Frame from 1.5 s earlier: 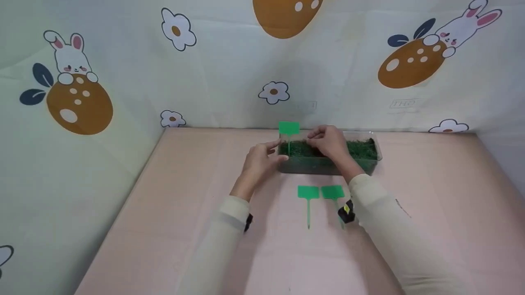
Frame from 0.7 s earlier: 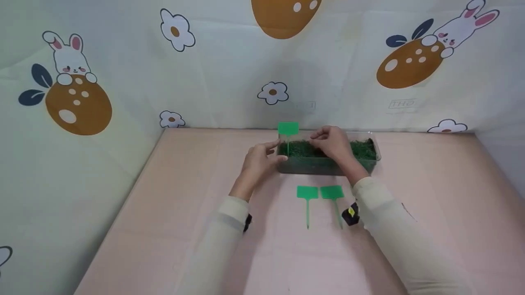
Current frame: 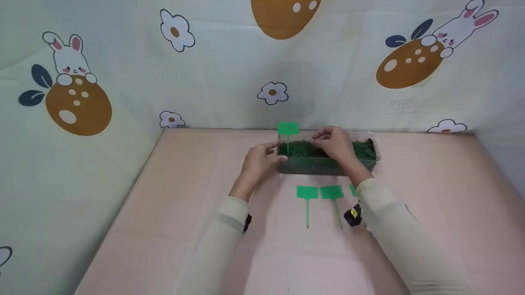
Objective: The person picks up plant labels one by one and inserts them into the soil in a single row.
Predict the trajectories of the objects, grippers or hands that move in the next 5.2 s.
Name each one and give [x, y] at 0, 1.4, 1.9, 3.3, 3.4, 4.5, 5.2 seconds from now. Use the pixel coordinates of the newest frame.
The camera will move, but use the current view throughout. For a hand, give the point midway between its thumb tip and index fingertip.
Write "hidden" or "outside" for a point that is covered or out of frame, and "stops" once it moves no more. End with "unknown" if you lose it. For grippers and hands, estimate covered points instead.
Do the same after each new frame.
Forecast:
right hand: [309, 141] [308, 143] [306, 145] [307, 153] [307, 154] [309, 159] [309, 165]

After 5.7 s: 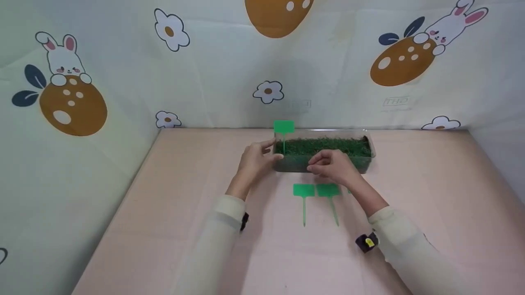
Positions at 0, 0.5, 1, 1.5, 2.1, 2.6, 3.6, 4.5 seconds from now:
right hand: [305, 169] [306, 173] [306, 176] [305, 181] [304, 192] [303, 200] [301, 209] [302, 212]

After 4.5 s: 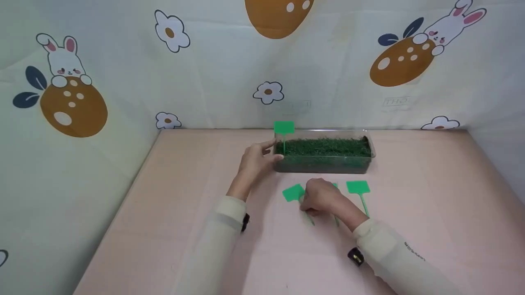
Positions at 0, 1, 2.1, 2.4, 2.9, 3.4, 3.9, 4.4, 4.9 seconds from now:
green T-shaped plant label: [295, 195] [296, 193] [297, 180] [297, 177] [297, 171] [297, 167] [298, 162] [299, 156] [301, 152]
right hand: [303, 212] [302, 206] [304, 195] [303, 192] [304, 188] [303, 184] [303, 180] [304, 174] [304, 171]

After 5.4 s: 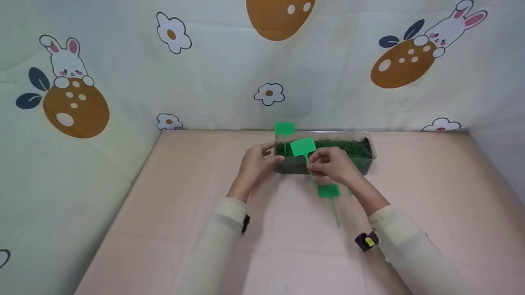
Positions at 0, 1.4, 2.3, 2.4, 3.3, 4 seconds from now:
green T-shaped plant label: [304, 149] [311, 134] stops
right hand: [305, 168] [308, 150] [307, 142] stops

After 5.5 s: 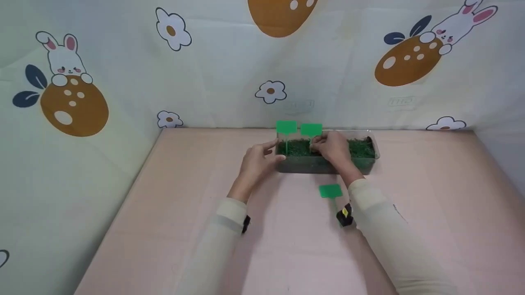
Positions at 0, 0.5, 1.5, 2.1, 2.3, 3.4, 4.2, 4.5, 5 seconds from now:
right hand: [308, 146] [309, 147] [314, 144] [321, 143] [323, 141] [332, 139] [336, 140] [335, 142] [335, 153]

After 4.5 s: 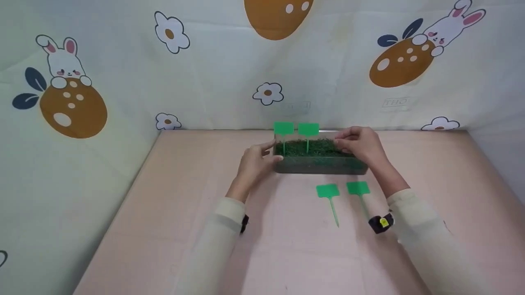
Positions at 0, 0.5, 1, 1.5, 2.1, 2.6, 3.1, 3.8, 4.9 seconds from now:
green T-shaped plant label: [329, 193] [329, 193] [329, 193] [329, 193] [329, 193] [329, 193] [327, 194] [325, 191] [324, 174]
right hand: [331, 142] [331, 153] [331, 163] [331, 176] [331, 192] [330, 203] [330, 208] [332, 203] [330, 186]

